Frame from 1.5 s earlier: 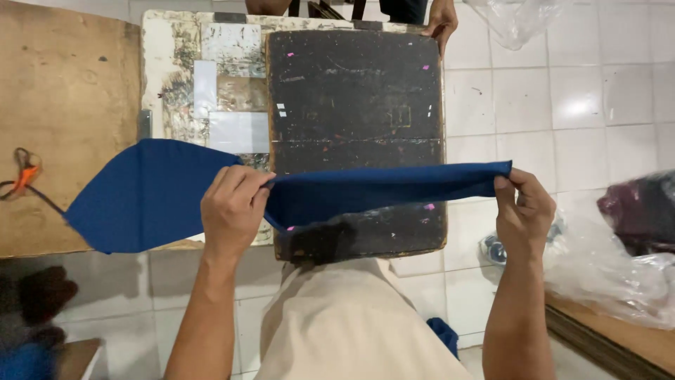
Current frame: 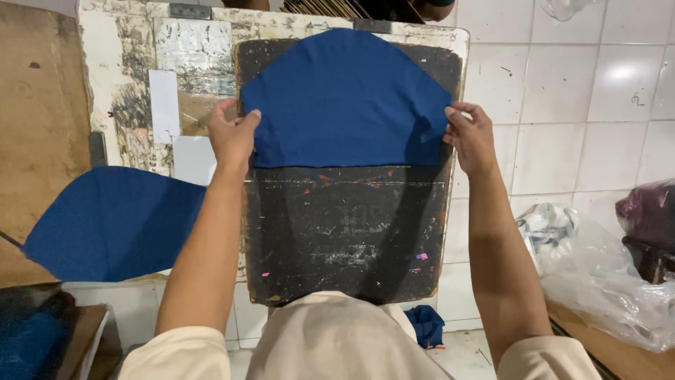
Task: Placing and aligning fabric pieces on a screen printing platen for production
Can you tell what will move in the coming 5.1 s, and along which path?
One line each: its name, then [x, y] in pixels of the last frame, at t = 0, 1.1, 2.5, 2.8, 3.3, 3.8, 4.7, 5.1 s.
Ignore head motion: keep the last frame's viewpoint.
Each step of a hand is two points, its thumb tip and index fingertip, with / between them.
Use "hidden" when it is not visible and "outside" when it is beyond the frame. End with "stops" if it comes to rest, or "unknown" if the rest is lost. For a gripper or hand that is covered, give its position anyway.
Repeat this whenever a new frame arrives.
blue fabric sleeve piece: [346, 103] [349, 102] [345, 114] [344, 116] [349, 118] stops
left hand: [260, 114]/[235, 100] [263, 159]/[260, 144] [264, 169]/[263, 165] [262, 170]/[263, 167] [263, 172]/[263, 169] [265, 175]/[265, 173] [295, 178]/[274, 148] [287, 157]/[263, 129]
right hand: [447, 110]/[454, 108] [436, 153]/[442, 152] [436, 177]/[436, 171] [433, 182]/[432, 176] [435, 180]/[436, 174] [436, 180]/[437, 177] [397, 164]/[403, 133] [364, 159]/[369, 125]

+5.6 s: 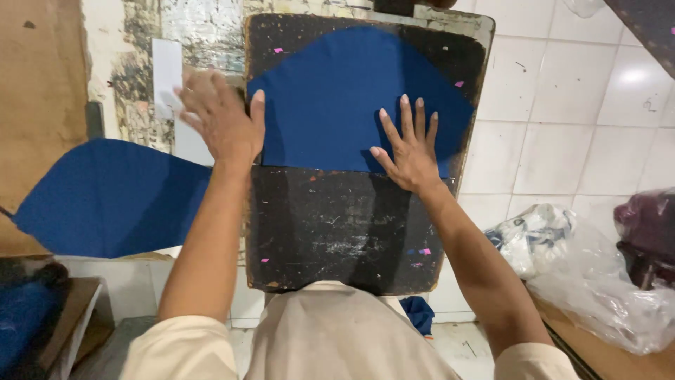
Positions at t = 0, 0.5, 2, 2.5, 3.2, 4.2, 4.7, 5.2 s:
blue fabric sleeve piece: [108, 198] [108, 198] [108, 198] [108, 198] [108, 198] outside outside outside
black platen board with faded lettering: hidden hidden [574, 103] [574, 103] [574, 103] [348, 192] [362, 224] outside
left hand: [270, 99]/[223, 79] [292, 98]/[240, 71] [266, 265]/[248, 233] [241, 329]/[240, 330] [105, 260]/[121, 265] outside outside outside
right hand: [372, 149]/[381, 110] [437, 116]/[465, 87] [289, 231]/[305, 190] [352, 337]/[358, 313] [361, 308]/[367, 299] [427, 261]/[451, 253] [421, 283]/[439, 266] outside

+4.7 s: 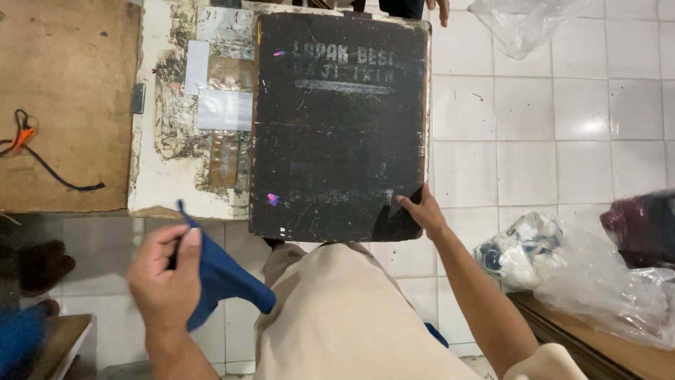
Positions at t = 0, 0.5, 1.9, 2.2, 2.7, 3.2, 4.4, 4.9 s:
blue fabric sleeve piece: [219, 274] [319, 241] [352, 187] [351, 195] [349, 192] [341, 188] stops
black platen board with faded lettering: [341, 127] [354, 142] [326, 104] [334, 103] [335, 100] stops
left hand: [194, 234]/[188, 228] [315, 256]/[305, 238] [268, 141]/[255, 122] [264, 130]/[241, 123] [276, 123]/[245, 107] [304, 98]/[264, 65] [303, 99]/[274, 61] [305, 97]/[272, 60]
right hand: [399, 193]/[414, 187] [337, 248]/[330, 237] [412, 128]/[417, 127] [403, 135]/[405, 142] [403, 128]/[404, 133] [404, 130]/[402, 133] [396, 131]/[399, 134] [395, 133]/[399, 135]

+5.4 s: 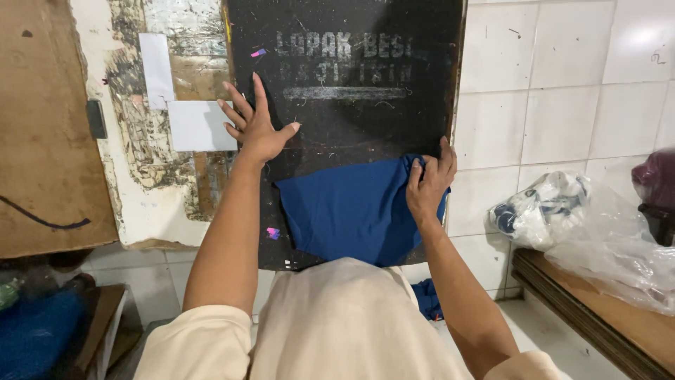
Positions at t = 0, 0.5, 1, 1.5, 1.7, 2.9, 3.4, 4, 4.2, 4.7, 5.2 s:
left hand: [299, 125]/[255, 76] [305, 122]/[256, 74] [220, 146]/[223, 139] [202, 139]/[211, 150] [198, 142]/[199, 141] [177, 127]/[179, 131] [289, 116]/[225, 94] [277, 119]/[225, 94] [251, 123]/[214, 108] [286, 118]/[222, 93] [267, 117]/[220, 96]

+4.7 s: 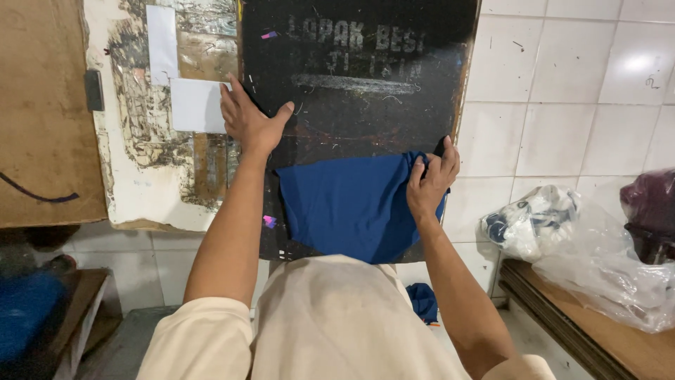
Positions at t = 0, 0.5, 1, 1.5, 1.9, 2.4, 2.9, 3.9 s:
left hand: [291, 105]/[227, 75] [271, 103]/[225, 77] [173, 146]/[176, 150] [337, 100]/[293, 56] [343, 100]/[291, 48] [343, 101]/[291, 47] [346, 94]/[289, 52] [177, 170]/[177, 182]
right hand: [418, 158]/[423, 159] [421, 156]/[425, 157] [418, 158]/[422, 159] [424, 159]/[424, 158] [423, 159]/[423, 157] [423, 159]/[422, 157] [424, 159]/[423, 158] [421, 175]/[418, 179]

